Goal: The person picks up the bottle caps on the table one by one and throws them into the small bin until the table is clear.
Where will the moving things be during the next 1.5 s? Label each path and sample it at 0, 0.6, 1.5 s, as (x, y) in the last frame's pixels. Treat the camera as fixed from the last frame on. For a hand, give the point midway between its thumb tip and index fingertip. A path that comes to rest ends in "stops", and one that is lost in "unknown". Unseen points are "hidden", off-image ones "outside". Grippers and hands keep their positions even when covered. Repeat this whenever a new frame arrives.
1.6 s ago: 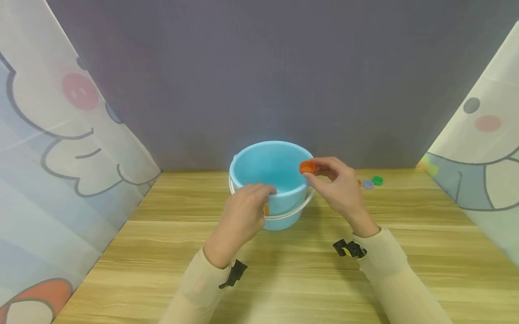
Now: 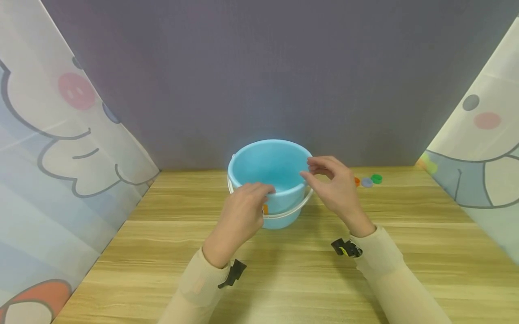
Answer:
right hand: (306, 169) (309, 169) (331, 159)

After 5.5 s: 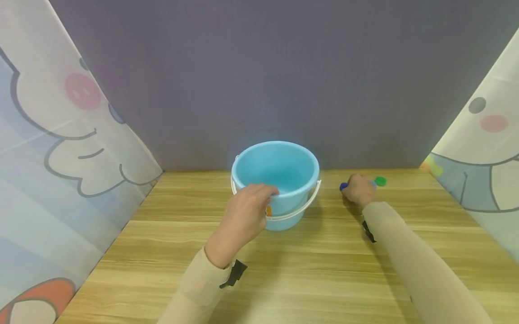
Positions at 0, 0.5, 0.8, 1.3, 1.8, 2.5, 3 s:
dark blue bottle cap: (344, 186) (342, 188) (340, 187) (340, 185) (338, 185) (335, 187) (331, 183)
right hand: (350, 194) (348, 193) (345, 190) (344, 189) (341, 187) (338, 188) (335, 185)

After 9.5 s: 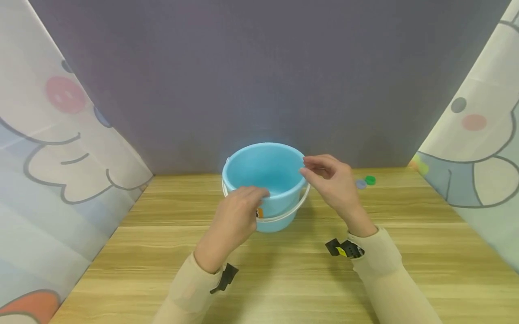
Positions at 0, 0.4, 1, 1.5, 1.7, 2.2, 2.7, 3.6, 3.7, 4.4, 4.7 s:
right hand: (304, 167) (310, 166) (319, 169) (325, 170) (328, 170) (334, 166) (342, 166) (354, 168) (354, 168) (367, 174) (366, 179)

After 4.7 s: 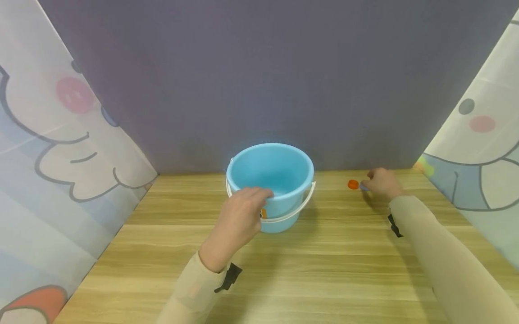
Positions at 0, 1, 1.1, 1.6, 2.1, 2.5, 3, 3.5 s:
pale lavender bottle cap: (364, 186) (364, 186) (364, 185) (363, 182) (355, 181) (348, 180) (343, 179) (336, 177)
right hand: (371, 180) (370, 184) (371, 183) (367, 182) (359, 180) (351, 179) (346, 179) (339, 176)

